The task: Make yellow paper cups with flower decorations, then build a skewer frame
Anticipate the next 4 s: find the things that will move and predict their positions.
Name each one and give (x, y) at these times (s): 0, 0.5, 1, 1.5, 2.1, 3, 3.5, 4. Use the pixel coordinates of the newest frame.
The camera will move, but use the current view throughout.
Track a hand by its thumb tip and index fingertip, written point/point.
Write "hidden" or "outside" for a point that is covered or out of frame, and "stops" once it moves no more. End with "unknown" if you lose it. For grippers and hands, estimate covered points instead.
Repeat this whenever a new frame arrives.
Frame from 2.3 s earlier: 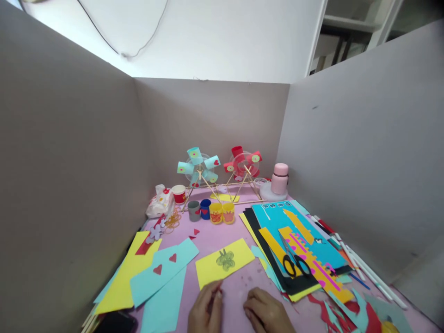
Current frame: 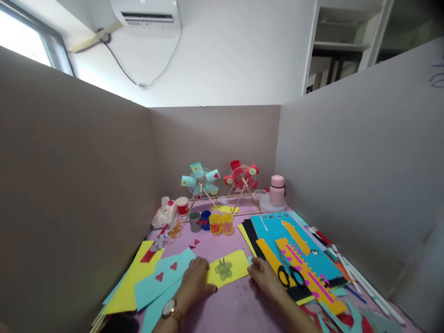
yellow paper strip with green butterfly drawing: (225, 269) (223, 270) (223, 271) (231, 303) (240, 321) outside outside outside
left hand: (213, 291)/(210, 272) (213, 291)/(209, 274) (212, 291)/(209, 274) (201, 301)/(202, 286) (224, 298)/(228, 292) (251, 332)/(247, 331) outside/(247, 326) outside

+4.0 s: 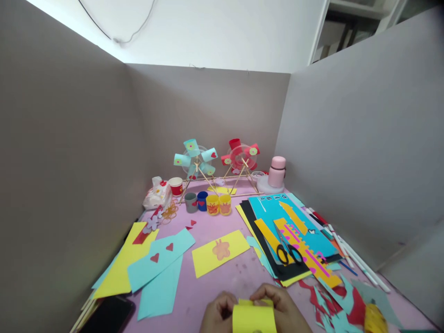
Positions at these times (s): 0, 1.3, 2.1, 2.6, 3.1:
yellow paper strip with green butterfly drawing: (254, 318) (256, 308) (253, 303) (248, 304) (276, 328)
left hand: (252, 317)/(235, 319) (242, 303)/(239, 288) (237, 296)/(236, 311) (229, 291)/(229, 290) (228, 303)/(233, 295)
right hand: (251, 309)/(255, 308) (257, 294)/(255, 301) (255, 296)/(254, 300) (258, 299)/(257, 305) unknown

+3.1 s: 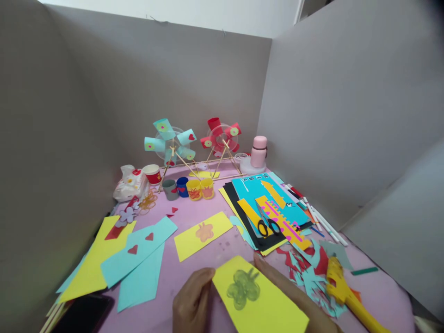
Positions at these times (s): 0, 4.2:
yellow paper strip with green butterfly drawing: (253, 296) (224, 311)
yellow hot glue gun: (345, 293) (203, 274)
left hand: (208, 284)/(213, 276) (204, 300)/(212, 289)

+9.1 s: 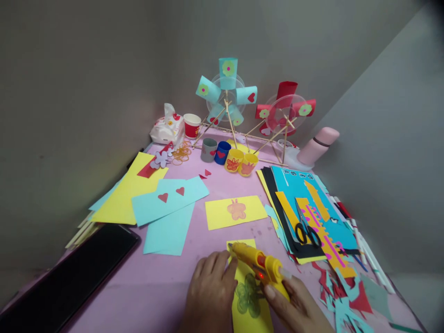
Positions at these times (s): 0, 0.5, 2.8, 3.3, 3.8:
yellow hot glue gun: (262, 265) (269, 265) (377, 313) outside outside
right hand: (268, 288)/(259, 269) (274, 282)/(269, 269) (369, 321)/(370, 309) (385, 332)/(374, 305) (262, 287)/(266, 306)

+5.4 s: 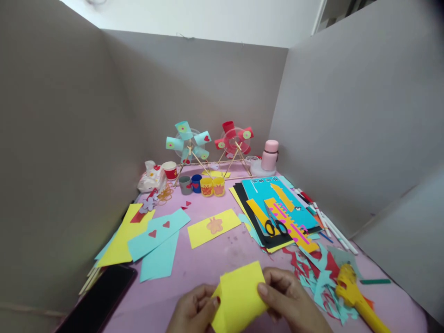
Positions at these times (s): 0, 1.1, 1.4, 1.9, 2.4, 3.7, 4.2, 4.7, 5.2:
yellow paper strip with green butterfly drawing: (240, 296) (235, 314) (237, 313) (238, 314) (238, 318) (243, 323) stops
left hand: (224, 295)/(229, 293) (219, 307)/(226, 291) (220, 313)/(229, 299) (222, 309)/(235, 293) (223, 314)/(236, 295) (219, 327)/(237, 310) (215, 324)/(230, 303) outside/(229, 310) outside/(230, 314)
right hand: (257, 286)/(266, 305) (241, 298)/(243, 307) (242, 298)/(243, 307) (243, 294)/(241, 306) (245, 290)/(245, 305) (247, 290)/(249, 301) (247, 289)/(252, 305) stops

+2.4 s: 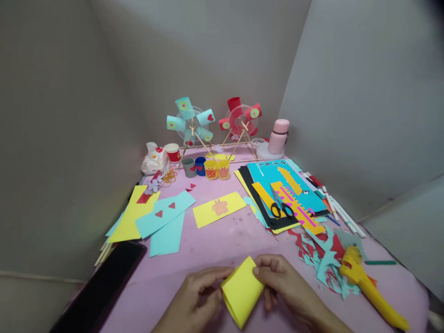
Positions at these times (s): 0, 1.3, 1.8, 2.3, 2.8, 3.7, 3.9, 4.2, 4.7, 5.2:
left hand: (228, 289)/(240, 272) (225, 299)/(242, 286) (221, 297)/(235, 279) (221, 307)/(235, 285) (222, 312)/(235, 288) (221, 314)/(236, 289) (220, 313)/(236, 288) (218, 307)/(232, 281) (220, 312)/(236, 289) (223, 316)/(238, 288)

